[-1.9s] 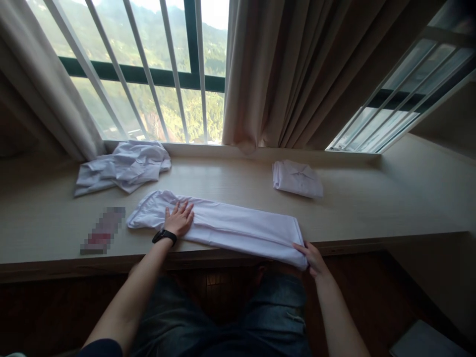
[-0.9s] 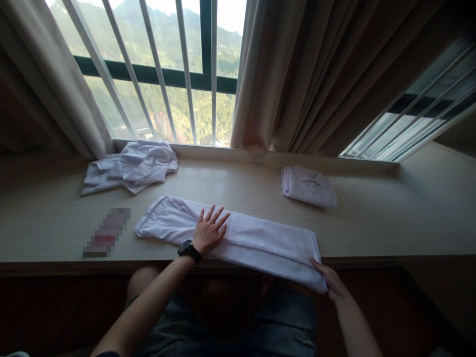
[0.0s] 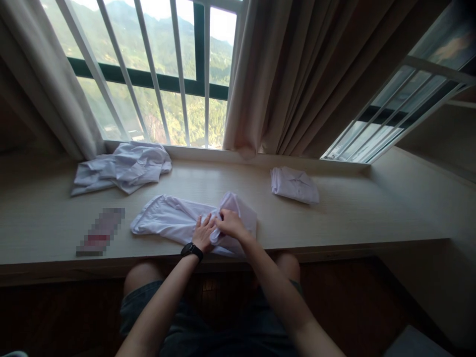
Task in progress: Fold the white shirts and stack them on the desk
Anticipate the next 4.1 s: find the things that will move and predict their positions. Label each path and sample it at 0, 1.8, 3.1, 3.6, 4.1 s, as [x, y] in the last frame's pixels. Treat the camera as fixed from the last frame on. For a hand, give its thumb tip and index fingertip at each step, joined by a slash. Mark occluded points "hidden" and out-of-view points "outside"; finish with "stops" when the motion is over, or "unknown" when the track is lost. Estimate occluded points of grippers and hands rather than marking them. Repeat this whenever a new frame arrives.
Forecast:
white collared shirt: [205, 222] [203, 237] [236, 228] [237, 231] [233, 232]
right hand: [218, 219]/[220, 221] [214, 231]/[221, 220] [215, 246]/[215, 229] [243, 243]/[240, 247] [253, 223]/[253, 224]

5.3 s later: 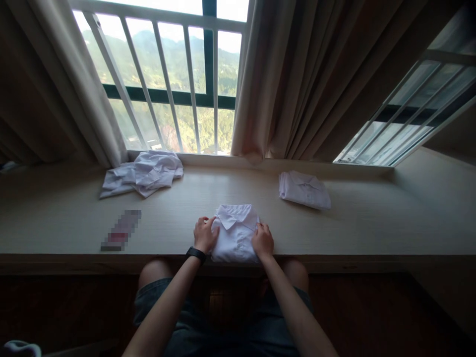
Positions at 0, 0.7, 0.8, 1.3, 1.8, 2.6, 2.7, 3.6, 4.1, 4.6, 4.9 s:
white collared shirt: [235, 234] [237, 235] [237, 234] [238, 235] [236, 234] [248, 236] [257, 223] [304, 182] [291, 179] stops
left hand: [218, 227]/[216, 218] [231, 229]/[228, 215] [231, 222]/[230, 211] [232, 225]/[230, 214] [212, 252]/[207, 252] [233, 255]/[235, 252] [228, 244]/[228, 240] [219, 229]/[218, 223] [219, 230]/[218, 224] [218, 232]/[218, 226] [194, 199]/[195, 201]
right hand: [258, 229]/[256, 222] [247, 227]/[247, 216] [247, 222]/[248, 211] [246, 226]/[247, 216] [259, 259]/[262, 260] [261, 241]/[260, 237] [267, 222]/[267, 217] [306, 186]/[306, 186] [293, 188]/[293, 188] [277, 202]/[280, 202] [268, 208]/[268, 208]

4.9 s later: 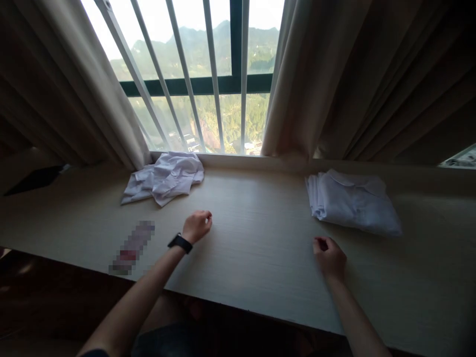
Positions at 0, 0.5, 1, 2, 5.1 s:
white long-sleeved shirt: [175, 177] [176, 174] [168, 130] [341, 260] [279, 276]
left hand: [211, 219]/[213, 220] [176, 187]/[168, 189] [149, 39]/[156, 52] unknown
right hand: [317, 242]/[317, 240] [316, 240]/[317, 240] [288, 222]/[288, 219] unknown

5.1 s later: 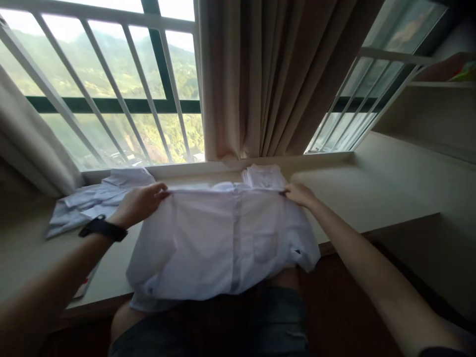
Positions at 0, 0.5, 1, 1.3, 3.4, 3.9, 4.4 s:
white long-sleeved shirt: [227, 238] [225, 220] [225, 228] [227, 229] [163, 142] [184, 195] [193, 215]
left hand: [170, 193]/[167, 194] [185, 167]/[182, 168] [187, 176]/[186, 177] [188, 178]/[186, 178] [99, 176]/[104, 174] [124, 219]/[127, 218] [143, 232]/[142, 228]
right hand: [282, 193]/[281, 196] [276, 168]/[274, 168] [264, 193]/[263, 182] [266, 189]/[265, 189] unknown

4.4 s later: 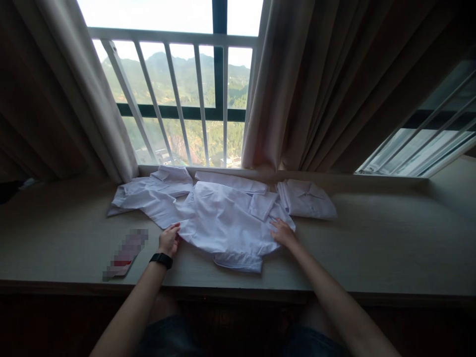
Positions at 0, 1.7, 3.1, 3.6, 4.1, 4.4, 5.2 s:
white long-sleeved shirt: [227, 220] [243, 222] [270, 222] [240, 223] [253, 167] [238, 225] [240, 238]
left hand: [182, 227]/[181, 223] [178, 188]/[171, 183] [108, 108]/[102, 115] [130, 96]/[97, 94] [130, 132]/[122, 126] [172, 231]/[173, 227] [192, 297]/[209, 276]
right hand: [274, 232]/[270, 224] [250, 260]/[243, 248] unknown

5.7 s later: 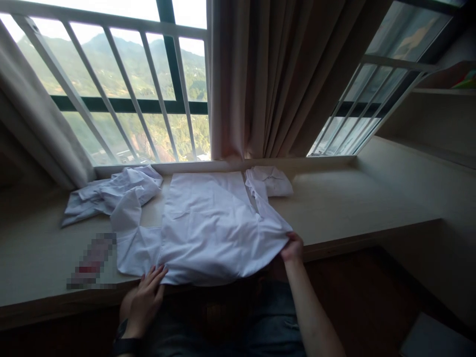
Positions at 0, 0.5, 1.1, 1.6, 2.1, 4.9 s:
left hand: [162, 285]/[171, 268] [164, 283]/[168, 267] [204, 248]/[204, 233] [203, 243]/[204, 234] [207, 235]/[207, 223] [200, 235]/[203, 223]

